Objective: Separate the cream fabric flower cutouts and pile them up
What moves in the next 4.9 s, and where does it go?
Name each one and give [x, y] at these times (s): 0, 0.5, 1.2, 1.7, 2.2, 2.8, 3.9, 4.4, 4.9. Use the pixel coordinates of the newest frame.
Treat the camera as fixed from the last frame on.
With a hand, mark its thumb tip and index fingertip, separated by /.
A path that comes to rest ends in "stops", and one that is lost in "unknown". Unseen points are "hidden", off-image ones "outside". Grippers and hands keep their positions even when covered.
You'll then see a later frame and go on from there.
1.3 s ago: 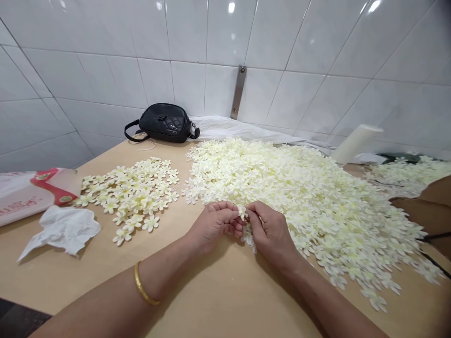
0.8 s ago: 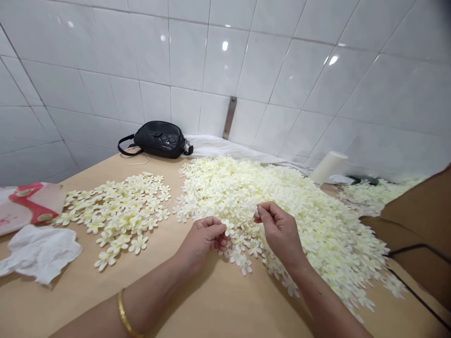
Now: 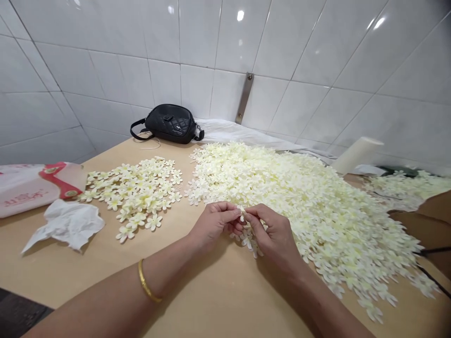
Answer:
left hand: [245, 212]/[241, 217] [248, 215]/[244, 219] [248, 211]/[245, 217] [247, 215]/[243, 217] [247, 214]/[245, 216] [252, 219]/[248, 219] [249, 214]/[241, 218] [246, 214]/[238, 216] [243, 212]/[235, 215]
right hand: [249, 215]/[243, 221] [254, 216]/[250, 227] [251, 215]/[246, 220] [250, 214]/[247, 219] [249, 217]/[242, 230] [253, 220]/[246, 229] [249, 219]/[241, 228] [250, 215]/[247, 214] [274, 200]/[270, 202]

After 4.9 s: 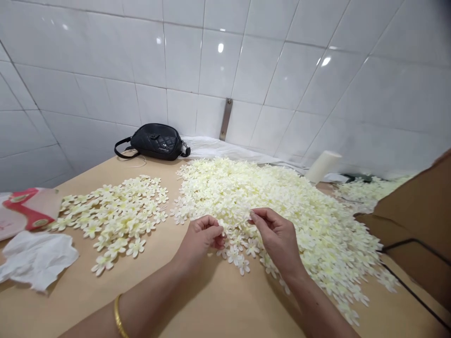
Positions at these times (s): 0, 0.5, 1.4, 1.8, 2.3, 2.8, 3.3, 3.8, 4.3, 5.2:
small stack of cream fabric flowers: [225, 230] [224, 228] [229, 230] [227, 231] [224, 231] [240, 223] [225, 227] [229, 232] stops
left hand: [227, 228]/[219, 232] [224, 226]/[218, 231] [233, 233]/[228, 231] [230, 234]/[224, 233] [228, 233]/[221, 233] [225, 247]/[227, 250] [229, 225]/[224, 231] [233, 235]/[229, 242] [229, 225]/[228, 227] [233, 235]/[226, 238]
right hand: [254, 214]/[251, 216] [250, 201]/[244, 197] [235, 230]/[230, 235] [234, 230]/[230, 237] [232, 233]/[227, 235] [243, 220]/[242, 223] [237, 234]/[225, 229] [234, 228]/[234, 237] [233, 225]/[236, 239] [233, 230]/[232, 240]

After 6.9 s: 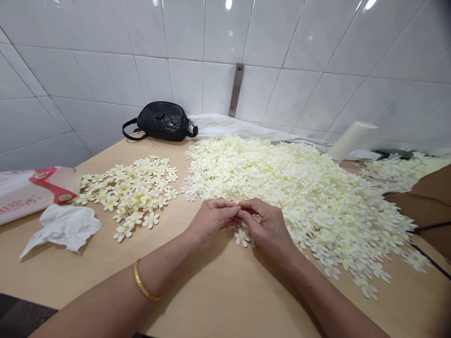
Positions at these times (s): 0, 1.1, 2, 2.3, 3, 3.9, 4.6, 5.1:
left hand: [244, 208]/[245, 210] [245, 211]/[243, 215] [239, 207]/[234, 211] [240, 206]/[238, 202] [238, 205]/[233, 205] [244, 207]/[237, 209] [243, 207]/[235, 208] [240, 203]/[232, 206]
right hand: [243, 211]/[234, 210] [244, 210]/[238, 218] [244, 209]/[240, 219] [243, 208]/[232, 209] [241, 208]/[232, 213] [241, 205]/[239, 214] [243, 205]/[239, 209] [243, 201]/[240, 204]

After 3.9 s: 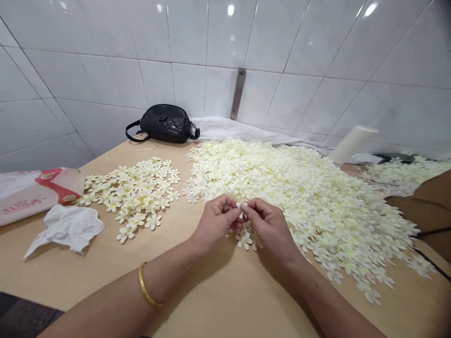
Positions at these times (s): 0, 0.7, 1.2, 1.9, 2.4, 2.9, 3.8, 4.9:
right hand: [244, 207]/[241, 216] [245, 208]/[241, 212] [246, 204]/[242, 206] [244, 213]/[236, 215] [249, 211]/[243, 213] [249, 210]/[243, 212] [247, 211]/[239, 212] [249, 210]/[245, 217]

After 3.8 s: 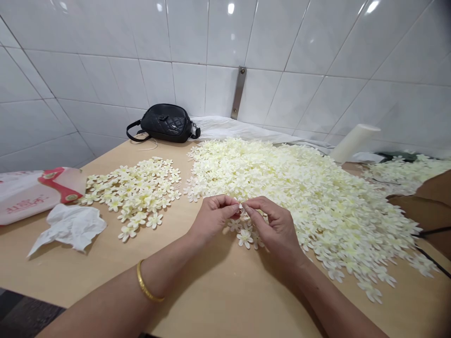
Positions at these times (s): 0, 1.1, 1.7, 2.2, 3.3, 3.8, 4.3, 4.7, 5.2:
small stack of cream fabric flowers: [240, 207] [244, 210] [240, 209] [233, 198] [246, 172] hidden hidden hidden hidden
cream fabric flower cutout: [245, 238] [245, 238] [245, 238] [245, 238] [245, 238] [245, 234] [240, 236] [243, 227] [246, 216]
left hand: [245, 207]/[242, 210] [249, 211]/[245, 214] [245, 212]/[239, 215] [232, 199]/[228, 203] [244, 176]/[244, 177] [260, 240]/[253, 232] [237, 240]/[241, 247] [243, 242]/[242, 248] [257, 198]/[249, 200]
right hand: [248, 210]/[240, 211] [250, 208]/[246, 216] [246, 210]/[241, 216] [263, 197]/[259, 203] [295, 188]/[290, 189] [289, 193]/[283, 196] [277, 200]/[271, 202] [277, 200]/[271, 203] [270, 201]/[264, 207]

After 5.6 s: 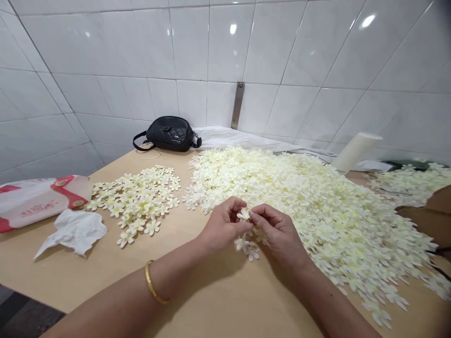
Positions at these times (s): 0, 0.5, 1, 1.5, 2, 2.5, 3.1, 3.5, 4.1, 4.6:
cream fabric flower cutout: [244, 215] [244, 214] [243, 214] [241, 215] [242, 214] [243, 216] [242, 216] [242, 217] [247, 176] hidden
left hand: [252, 224]/[247, 209] [246, 213]/[242, 219] [243, 211]/[238, 216] [243, 212]/[240, 218] [247, 216]/[248, 222] [247, 218]/[248, 221] [245, 219]/[244, 222] [243, 216]/[239, 222] [249, 172]/[244, 173] [245, 220]/[246, 228]
right hand: [252, 213]/[251, 221] [248, 214]/[250, 223] [249, 215]/[247, 212] [247, 220]/[237, 216] [246, 219]/[238, 220] [248, 219]/[238, 221] [244, 220]/[235, 216] [256, 213]/[249, 221] [276, 205]/[268, 211] [262, 216]/[253, 213]

